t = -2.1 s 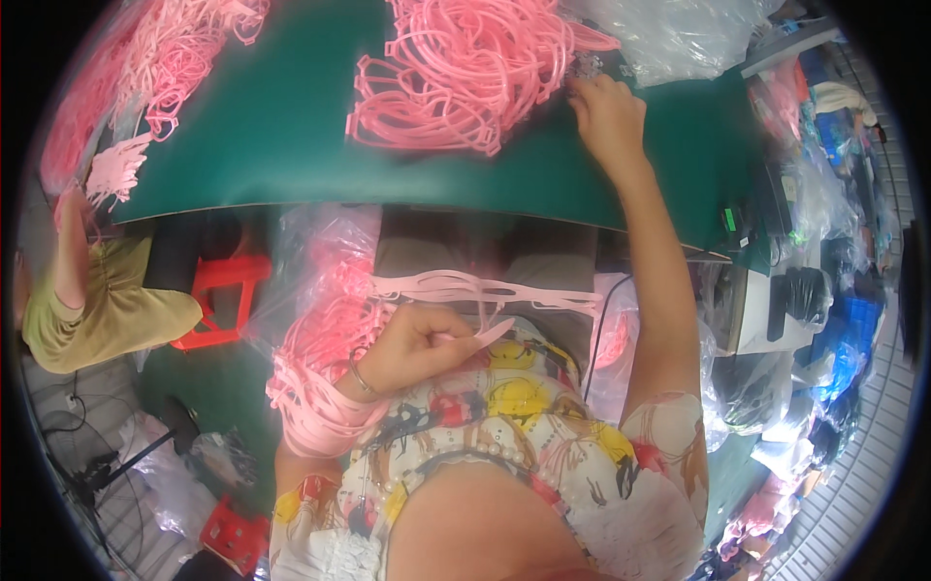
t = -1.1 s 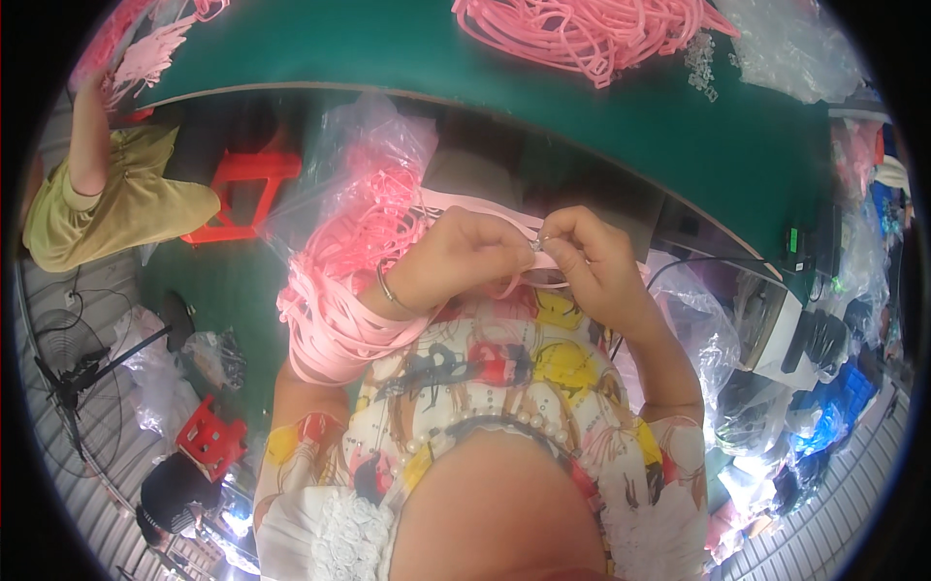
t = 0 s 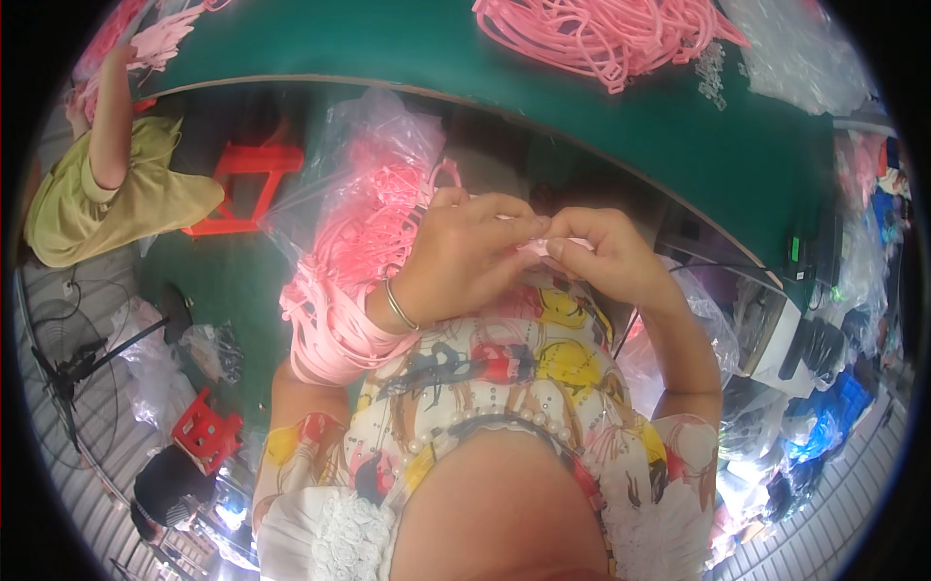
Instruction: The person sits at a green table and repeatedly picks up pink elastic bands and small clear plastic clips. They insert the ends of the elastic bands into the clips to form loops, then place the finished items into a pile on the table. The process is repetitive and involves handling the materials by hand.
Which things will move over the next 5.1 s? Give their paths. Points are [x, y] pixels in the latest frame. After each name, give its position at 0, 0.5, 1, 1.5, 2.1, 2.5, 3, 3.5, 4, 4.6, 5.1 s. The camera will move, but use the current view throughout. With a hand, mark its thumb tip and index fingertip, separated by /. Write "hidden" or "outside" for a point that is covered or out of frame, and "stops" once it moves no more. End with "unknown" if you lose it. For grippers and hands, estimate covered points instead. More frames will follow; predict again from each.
pink slotted elastic strap: [541, 247] [531, 230] [528, 239] [528, 243] [526, 231] [523, 229] [510, 210] [507, 192] [507, 192] [494, 202] [493, 197]
small clear plastic clip: [544, 245] [531, 228] [525, 234] [525, 243] [526, 229] [523, 229] [524, 220] [528, 233] [528, 237] [525, 248] [509, 248]
left hand: [531, 250]/[540, 229] [525, 239]/[527, 232] [511, 238]/[511, 230] [509, 241]/[518, 252] [516, 242]/[514, 231] [510, 230]/[510, 230] [513, 225]/[517, 230] [513, 238]/[513, 230] [515, 247]/[513, 240] [516, 257]/[519, 256] [504, 252]/[501, 266]
right hand: [551, 248]/[551, 257] [544, 235]/[547, 229] [543, 234]/[541, 247] [541, 246]/[542, 243] [537, 237]/[544, 232] [531, 246]/[536, 230] [543, 230]/[546, 216] [541, 230]/[543, 233] [538, 232]/[541, 233] [538, 247]/[532, 248] [524, 250]/[530, 241]

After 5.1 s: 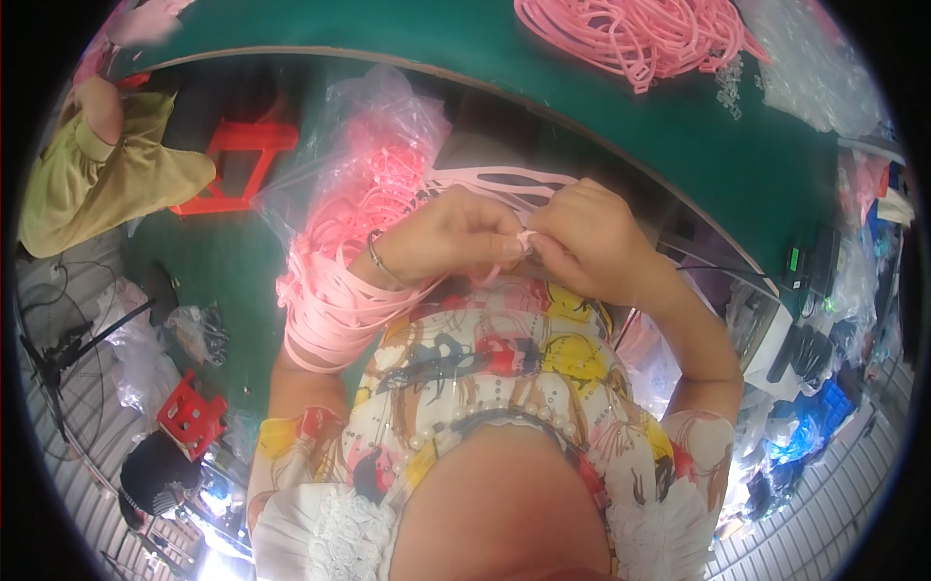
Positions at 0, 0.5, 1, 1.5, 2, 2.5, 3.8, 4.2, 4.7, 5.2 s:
pink slotted elastic strap: [512, 186] [511, 193] [508, 194] [541, 229] [538, 228] [536, 230] [557, 218] [533, 232] [520, 184] [540, 198]
pink goggle frame: hidden hidden hidden hidden hidden hidden [684, 125] [640, 154] [553, 194] [580, 218]
small clear plastic clip: [525, 240] [539, 242] [542, 238] [545, 234] [546, 257] [538, 237] hidden hidden hidden hidden
bunch of pink goggle frames with straps: [335, 302] [339, 299] [364, 294] [345, 316] [338, 323] [334, 315] [361, 296] [349, 306] [348, 312] [349, 314]
left hand: [521, 244]/[515, 257] [537, 255]/[530, 265] [555, 255]/[542, 243] [539, 237]/[535, 237] [535, 261]/[535, 249] [530, 244]/[525, 257] [436, 158]/[464, 147] [427, 144]/[469, 122] [543, 179]/[557, 191] [517, 173]/[543, 197]
right hand: [541, 243]/[548, 234] [555, 246]/[555, 242] [557, 248]/[569, 235] [559, 246]/[559, 241] [560, 251]/[560, 269] [551, 241]/[543, 241] [797, 264]/[781, 265] [708, 247]/[684, 237] [546, 238]/[578, 157] [567, 265]/[590, 167]

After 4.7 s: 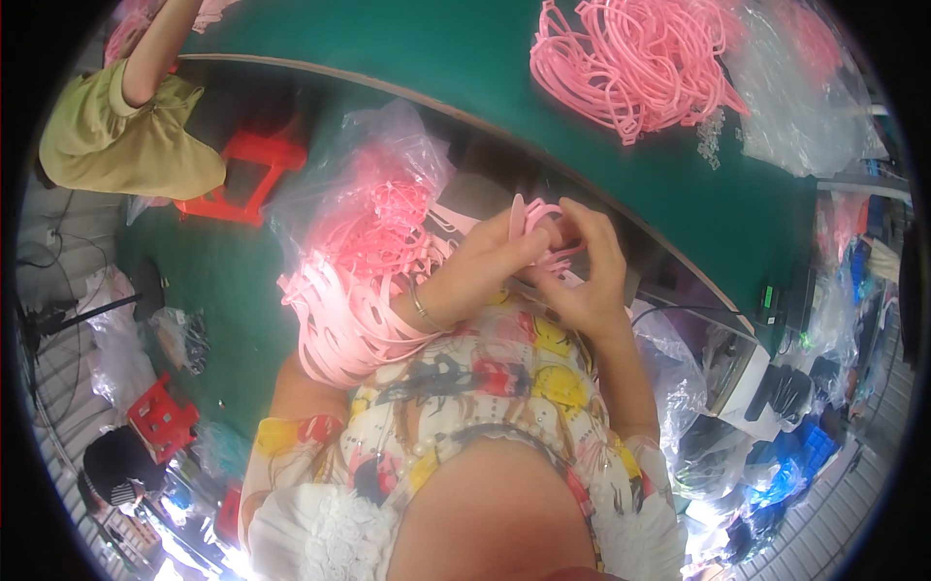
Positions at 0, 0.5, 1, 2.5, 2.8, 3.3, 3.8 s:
pink slotted elastic strap: [519, 221] [536, 233] [523, 237] [562, 272] [574, 276] stops
pink goggle frame: [547, 232] [570, 254] [555, 261] [594, 305] [599, 305] [601, 317] hidden
bunch of pink goggle frames with straps: [352, 320] [354, 320] [351, 322] [345, 304] [350, 299] [369, 275] [483, 206]
left hand: [540, 217]/[551, 230] [518, 210]/[538, 234] [543, 241]/[537, 240] [544, 268]/[536, 262] [555, 264]/[540, 267] [574, 234]/[556, 250] [666, 152]/[685, 140]
right hand: [537, 272]/[571, 201] [556, 295]/[582, 209] [547, 287]/[555, 217] [585, 274]/[578, 285] [591, 289]/[590, 294] [596, 299]/[596, 305] [589, 293]/[591, 293]

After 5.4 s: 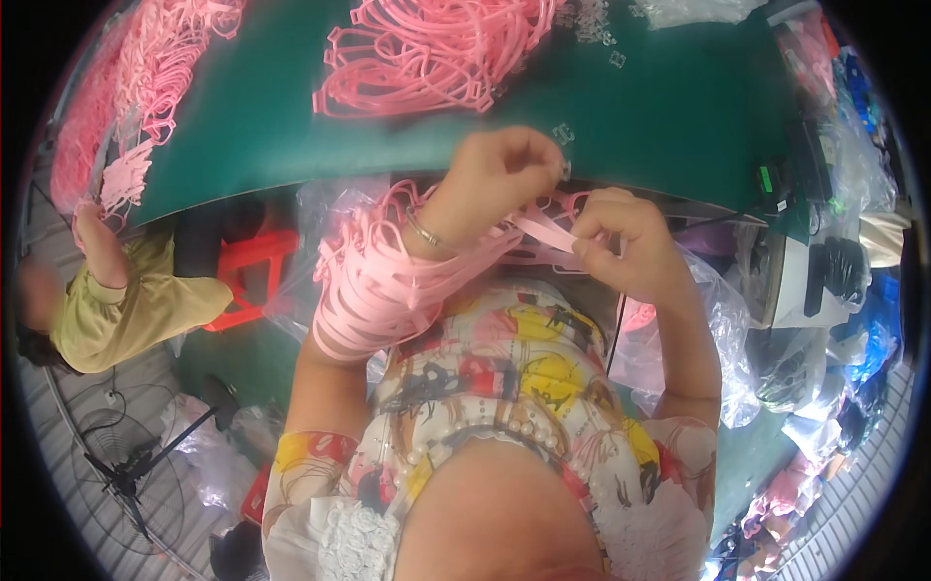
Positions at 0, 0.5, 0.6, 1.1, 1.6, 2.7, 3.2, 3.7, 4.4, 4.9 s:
pink slotted elastic strap: [545, 229] [541, 267] [542, 271] [556, 268] [545, 281] [526, 287] [539, 285] [532, 280] [521, 275] [523, 272]
pink goggle frame: [570, 203] [563, 211] [560, 218] hidden hidden [530, 209] [523, 213] [530, 248] [539, 296] [552, 290]
small clear plastic clip: [563, 170] [560, 247] [559, 252] [554, 264] [546, 280] [536, 278] [538, 283] [524, 278] [521, 274] [520, 266]
bunch of pink goggle frames with straps: [381, 283] [357, 313] [356, 320] [361, 330] [361, 339] [361, 341] [352, 351] stops
left hand: [554, 169]/[558, 160] [538, 244]/[549, 236] [534, 252]/[548, 240] [543, 259]/[553, 256] [539, 284]/[539, 296] [517, 280]/[533, 300] [531, 300]/[535, 298] [513, 282]/[517, 273] [510, 279]/[509, 267] [514, 291]/[523, 279]
right hand: [577, 248]/[586, 248] [572, 257]/[579, 255] [573, 261]/[578, 261] [570, 263]/[571, 270] [557, 277]/[560, 285] [547, 272]/[551, 270] [547, 287]/[550, 284] [543, 286]/[547, 278] [535, 275]/[538, 282] [537, 276]/[538, 281]

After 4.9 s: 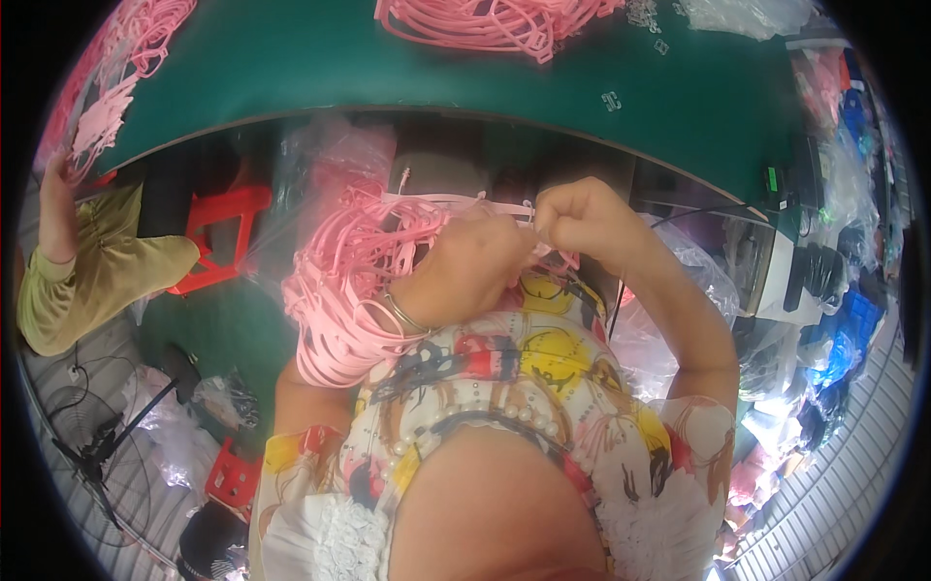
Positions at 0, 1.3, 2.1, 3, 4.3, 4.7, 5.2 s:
pink slotted elastic strap: [535, 237] [531, 243] [513, 243] [415, 201] [364, 243] [368, 241] [267, 297]
pink goggle frame: [564, 259] [559, 244] [540, 241] [385, 131] [325, 200] [340, 190] hidden
small clear plastic clip: [532, 229] [528, 244] [512, 243] hidden hidden hidden hidden
bunch of pink goggle frames with straps: [343, 317] [332, 328] [324, 339] [318, 348] [296, 383] [304, 377] [304, 294]
left hand: [524, 256]/[536, 244] [504, 239]/[530, 244] [491, 247]/[511, 251] [382, 174]/[406, 146] [298, 227]/[332, 195] [313, 211]/[358, 189] [488, 203]/[507, 186]
right hand: [549, 242]/[549, 248] [522, 262]/[518, 225] [500, 264]/[496, 230] [436, 249]/[418, 219] [399, 271]/[382, 253] [395, 280]/[365, 254] [276, 324]/[282, 301]

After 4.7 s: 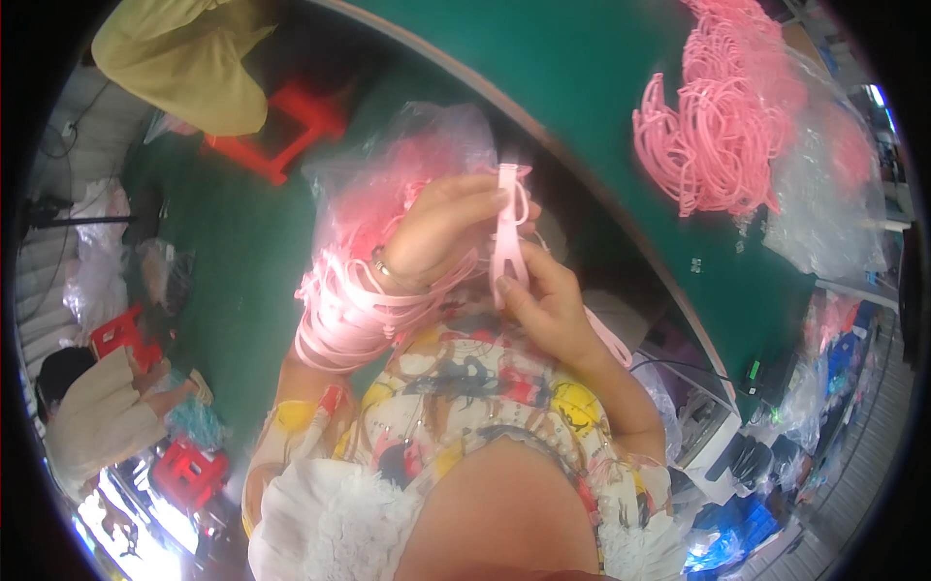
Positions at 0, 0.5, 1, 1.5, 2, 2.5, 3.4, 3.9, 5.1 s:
pink slotted elastic strap: [508, 240] [389, 215] hidden hidden hidden hidden hidden hidden hidden
pink goggle frame: hidden hidden [653, 150] [648, 159] [632, 176] [619, 222] [582, 342] [587, 340] [577, 317]
pink slotted elastic strap: hidden hidden [618, 302] [618, 302] [618, 302] [618, 302] [585, 302] [613, 306] [581, 262]
bunch of pink goggle frames with straps: [356, 308] [383, 237] [419, 254] [459, 216] [458, 250] [487, 289] [454, 304] [426, 299] [407, 293]
left hand: [496, 186]/[524, 198] [579, 273]/[594, 269] [607, 246]/[620, 233] [625, 119]/[621, 104] [601, 133]/[599, 139] [581, 231]/[608, 207] [570, 333]/[588, 331] [583, 323]/[591, 327] [579, 298]/[580, 305]
right hand: [501, 282]/[490, 247] [383, 243]/[394, 229] [673, 194]/[677, 195] [681, 187]/[686, 187] [671, 227]/[688, 202] [658, 278]/[674, 262] [628, 350]/[631, 350] [631, 369]/[629, 352] [591, 311]/[598, 299]

